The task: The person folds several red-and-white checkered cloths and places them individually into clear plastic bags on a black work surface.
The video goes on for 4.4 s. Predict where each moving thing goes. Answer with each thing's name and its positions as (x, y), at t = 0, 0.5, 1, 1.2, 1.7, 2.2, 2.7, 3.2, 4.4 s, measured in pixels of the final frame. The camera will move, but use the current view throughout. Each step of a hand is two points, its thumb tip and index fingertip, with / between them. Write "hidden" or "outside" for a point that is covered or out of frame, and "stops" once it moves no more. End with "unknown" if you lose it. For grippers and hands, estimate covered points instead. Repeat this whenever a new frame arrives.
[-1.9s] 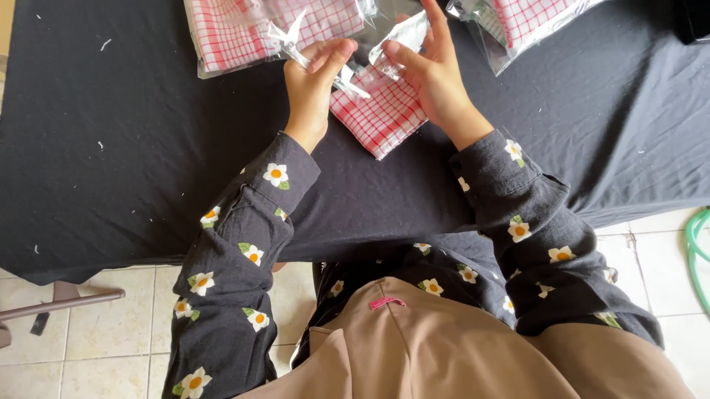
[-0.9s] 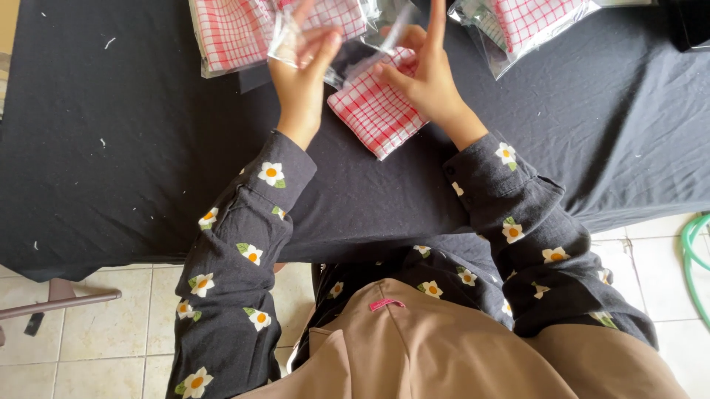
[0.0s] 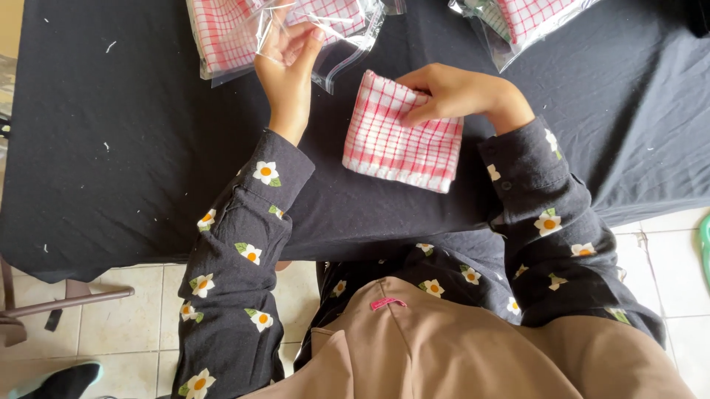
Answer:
folded red-and-white checkered cloth: (402, 135) (399, 64) (401, 56) (399, 64) (406, 55) (389, 67) (379, 87) (400, 54) (389, 84)
clear plastic bag: (319, 40) (308, 31) (306, 29) (305, 34) (312, 37) (311, 28) (327, 19) (317, 23) (342, 16)
left hand: (320, 31)/(292, 1) (312, 25)/outside (308, 23)/outside (307, 22)/outside (311, 22)/outside (327, 32)/outside (334, 39)/outside (322, 29)/outside (342, 45)/outside
right hand: (406, 122)/(398, 117) (414, 54)/(402, 32) (421, 52)/(404, 24) (425, 43)/(403, 22) (440, 19)/outside (419, 33)/(388, 37) (405, 43)/(381, 56) (425, 28)/(404, 25) (424, 36)/(375, 42)

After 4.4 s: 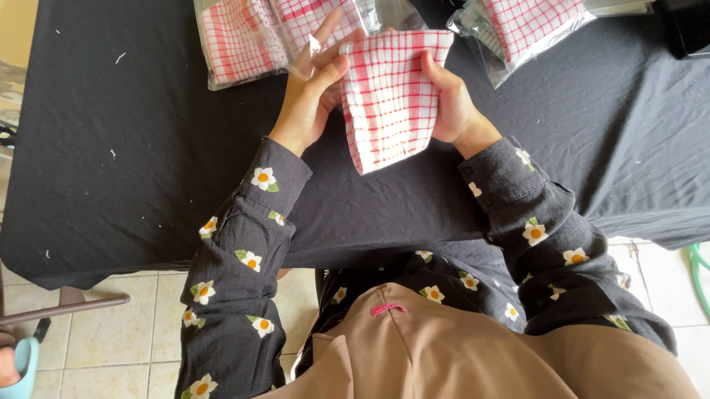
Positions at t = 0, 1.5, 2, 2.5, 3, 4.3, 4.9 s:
folded red-and-white checkered cloth: (390, 98) (384, 105) (376, 78) (379, 70) (378, 75) (375, 48) (385, 44)
clear plastic bag: (346, 33) (355, 52) (334, 33) (337, 30) (362, 45) (333, 37) (343, 35)
left hand: (347, 60)/(339, 14) (359, 75)/(358, 46) (340, 56)/(342, 35) (345, 61)/(348, 53) (344, 61)/(360, 68) (339, 53)/(285, 10) (344, 55)/(335, 22)
right hand: (424, 54)/(377, 58) (395, 73)/(380, 84) (390, 86)/(383, 74) (394, 75)/(384, 74) (394, 75)/(384, 73) (385, 85)/(382, 70) (395, 87)/(390, 80)

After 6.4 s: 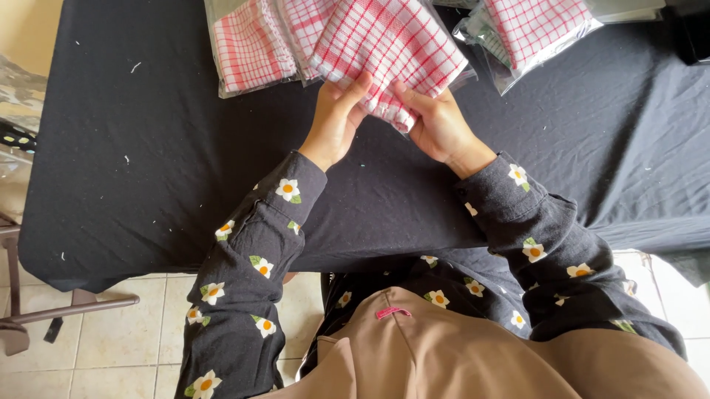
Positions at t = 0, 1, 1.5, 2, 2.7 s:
folded red-and-white checkered cloth: (388, 55) (393, 51) (391, 57) (387, 147) (391, 114)
clear plastic bag: (388, 55) (399, 56) (398, 62) (391, 143) (391, 106)
left hand: (368, 74)/(377, 57) (367, 76)/(376, 54) (324, 53)/(314, 31) (384, 113)/(383, 114) (369, 82)/(349, 55)
right hand: (398, 84)/(390, 65) (408, 73)/(395, 61) (408, 79)/(396, 68) (418, 103)/(409, 103) (414, 64)/(416, 68)

